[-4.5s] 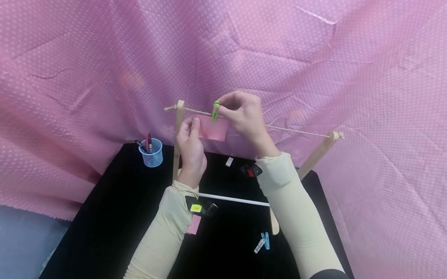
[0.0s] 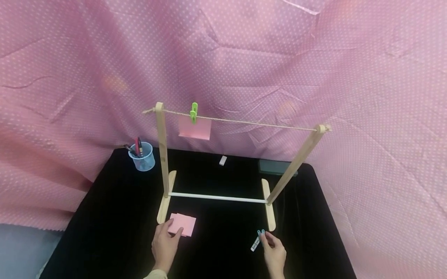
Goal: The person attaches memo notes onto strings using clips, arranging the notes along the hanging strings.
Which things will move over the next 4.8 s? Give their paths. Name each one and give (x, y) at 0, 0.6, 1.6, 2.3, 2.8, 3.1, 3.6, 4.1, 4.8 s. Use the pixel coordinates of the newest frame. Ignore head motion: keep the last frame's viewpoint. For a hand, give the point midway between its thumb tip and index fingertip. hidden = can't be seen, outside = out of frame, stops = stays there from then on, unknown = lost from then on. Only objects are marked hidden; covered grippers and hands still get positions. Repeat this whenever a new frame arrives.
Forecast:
pink memo note: (184, 225) (184, 226) (183, 227) (183, 227) (183, 223) (181, 220) (181, 218) (181, 221) (199, 196)
blue clothespin: (262, 235) (261, 235) (264, 237) (264, 238) (264, 237) (264, 237) (265, 239) (267, 240) (269, 224)
left hand: (174, 224) (176, 225) (173, 225) (170, 226) (170, 225) (169, 224) (168, 220) (167, 222) (186, 197)
right hand: (260, 233) (259, 234) (261, 234) (261, 234) (261, 234) (261, 234) (263, 233) (264, 233) (266, 217)

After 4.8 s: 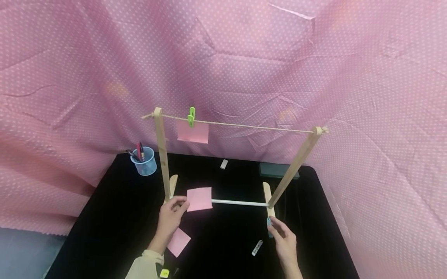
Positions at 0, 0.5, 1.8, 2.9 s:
pink memo note: (199, 199) (221, 170) (227, 144) (230, 141)
blue clothespin: (270, 227) (265, 202) (250, 125) (237, 119)
left hand: (186, 201) (207, 170) (210, 145) (210, 138)
right hand: (266, 220) (263, 196) (250, 119) (237, 112)

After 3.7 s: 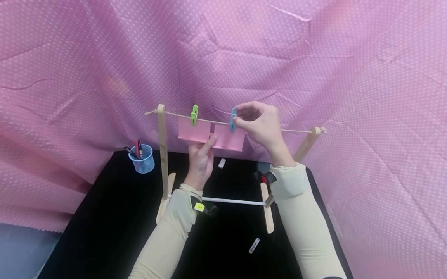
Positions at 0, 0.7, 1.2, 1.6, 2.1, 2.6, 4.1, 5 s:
left hand: (210, 136) (200, 141) (183, 169) (177, 196) (173, 218) (168, 225) (171, 233) (172, 234)
right hand: (232, 115) (246, 104) (263, 150) (259, 195) (261, 226) (257, 234) (253, 238) (252, 238)

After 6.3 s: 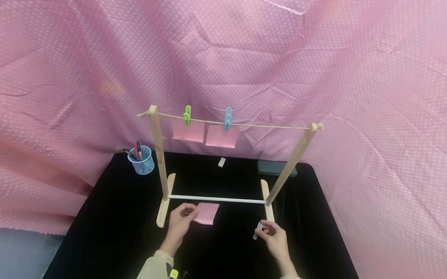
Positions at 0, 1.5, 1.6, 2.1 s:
pink memo note: (205, 213) (255, 143) stops
pale gray clothespin: (258, 230) (274, 136) (275, 131) (270, 118)
left hand: (195, 209) (241, 141) (240, 140) (240, 137)
right hand: (255, 225) (275, 133) (275, 129) (269, 113)

